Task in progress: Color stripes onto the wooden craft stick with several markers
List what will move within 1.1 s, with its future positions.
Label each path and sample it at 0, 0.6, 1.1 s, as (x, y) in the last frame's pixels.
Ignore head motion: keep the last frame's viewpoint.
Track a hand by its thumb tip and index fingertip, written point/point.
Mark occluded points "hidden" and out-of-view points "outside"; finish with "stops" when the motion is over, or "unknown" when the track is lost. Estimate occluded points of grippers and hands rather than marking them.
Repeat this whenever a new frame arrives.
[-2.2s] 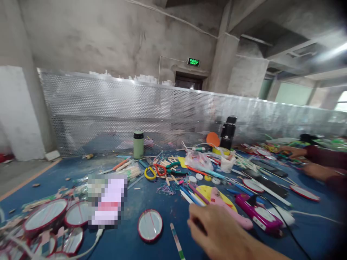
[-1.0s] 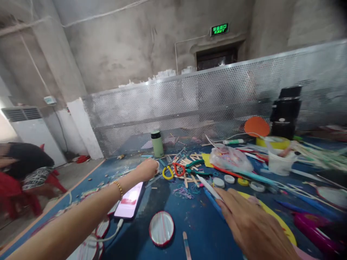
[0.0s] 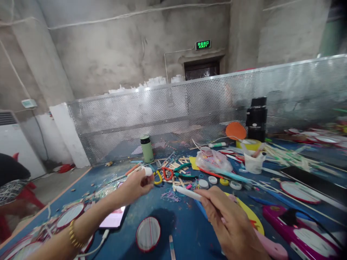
white marker with green end: (189, 193) (177, 206) (174, 209)
left hand: (150, 186)/(151, 185) (158, 208)/(160, 206) (162, 210)/(163, 210)
right hand: (203, 200)/(194, 194) (196, 209)/(184, 203) (191, 214)/(179, 206)

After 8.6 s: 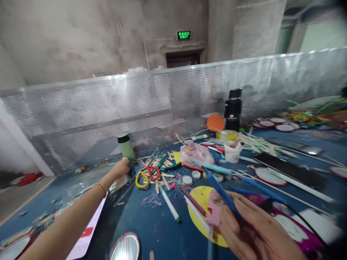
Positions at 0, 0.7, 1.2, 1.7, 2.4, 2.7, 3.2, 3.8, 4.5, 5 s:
blue marker: (223, 195) (198, 206) (184, 213) stops
dark pink marker: (194, 202) (194, 202) (194, 202) (185, 200) (169, 195) (165, 200) (165, 202) (163, 196) (163, 205) (163, 205)
white marker with pink end: (197, 214) (197, 214) (197, 214) (197, 214) (197, 214) (197, 214) (197, 214) (197, 214) (186, 192) (178, 177)
left hand: (132, 168)/(130, 166) (152, 176)/(151, 177) (156, 197)/(156, 196) (161, 200)/(162, 202) (155, 200)/(156, 198) (157, 203)/(158, 203) (155, 204)/(159, 201) (154, 190)/(151, 191) (131, 164)/(137, 161) (93, 157)/(99, 156)
right hand: (234, 200)/(220, 196) (204, 211)/(195, 202) (191, 187)/(196, 193) (182, 203)/(185, 195) (186, 202)/(174, 198) (183, 205)/(174, 204) (185, 211)/(171, 211) (201, 180)/(201, 186) unknown

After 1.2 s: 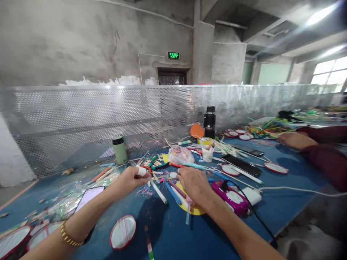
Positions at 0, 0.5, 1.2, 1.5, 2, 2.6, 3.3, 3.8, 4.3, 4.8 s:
dark pink marker: (178, 190) (171, 187) (160, 181) (158, 184) (158, 185) (155, 184) (155, 192) stops
white marker with pink end: (182, 199) (182, 199) (182, 199) (182, 199) (182, 199) (182, 199) (173, 181) (167, 169) (183, 160) (183, 168)
left hand: (151, 182)/(151, 183) (156, 182)/(156, 186) (151, 183)/(150, 183) (153, 184)/(153, 186) (151, 185)/(153, 186) (148, 180)/(145, 182) (131, 159)/(135, 157) (96, 154)/(100, 154) (105, 164)/(103, 163) (114, 164)/(112, 165)
right hand: (176, 176)/(180, 180) (169, 190)/(172, 184) (172, 184)/(164, 183) (170, 186)/(164, 186) (172, 190)/(162, 190) (183, 169)/(183, 174) unknown

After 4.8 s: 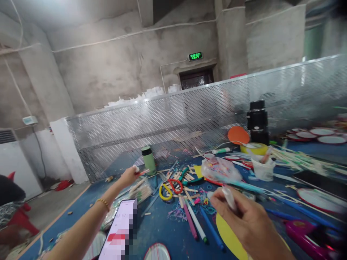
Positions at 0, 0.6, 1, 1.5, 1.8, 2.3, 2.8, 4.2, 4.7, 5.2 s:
blue marker: (211, 227) (211, 227) (211, 227) (211, 227) (211, 227) (211, 227) (211, 227) (211, 227) (211, 227) (219, 211)
white marker with pink end: (229, 199) (255, 195) (224, 203) (219, 209) (222, 213) (217, 200) (196, 216) (196, 215) (212, 205) (213, 209)
right hand: (210, 196)/(214, 204) (220, 192)/(217, 196) (203, 203)/(197, 203) (201, 208)/(193, 197) (203, 207)/(194, 201) (214, 201)/(206, 211) (203, 219)/(197, 217) (200, 216)/(196, 221) (205, 198)/(212, 201) (201, 196)/(205, 200)

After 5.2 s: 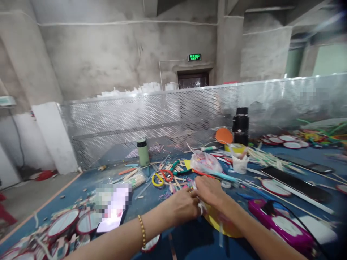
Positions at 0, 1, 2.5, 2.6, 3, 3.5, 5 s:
blue marker: (208, 193) (220, 164) hidden hidden (229, 154) (227, 154) (187, 185)
white marker with pink end: (200, 193) (201, 201) stops
left hand: (199, 211)/(196, 212) (145, 153)/(146, 153) (164, 174)/(164, 176) (179, 183)/(180, 186) (191, 189)/(191, 187) (179, 183)/(184, 182) (179, 186)/(174, 187)
right hand: (190, 183)/(193, 186) (219, 163)/(217, 174) unknown

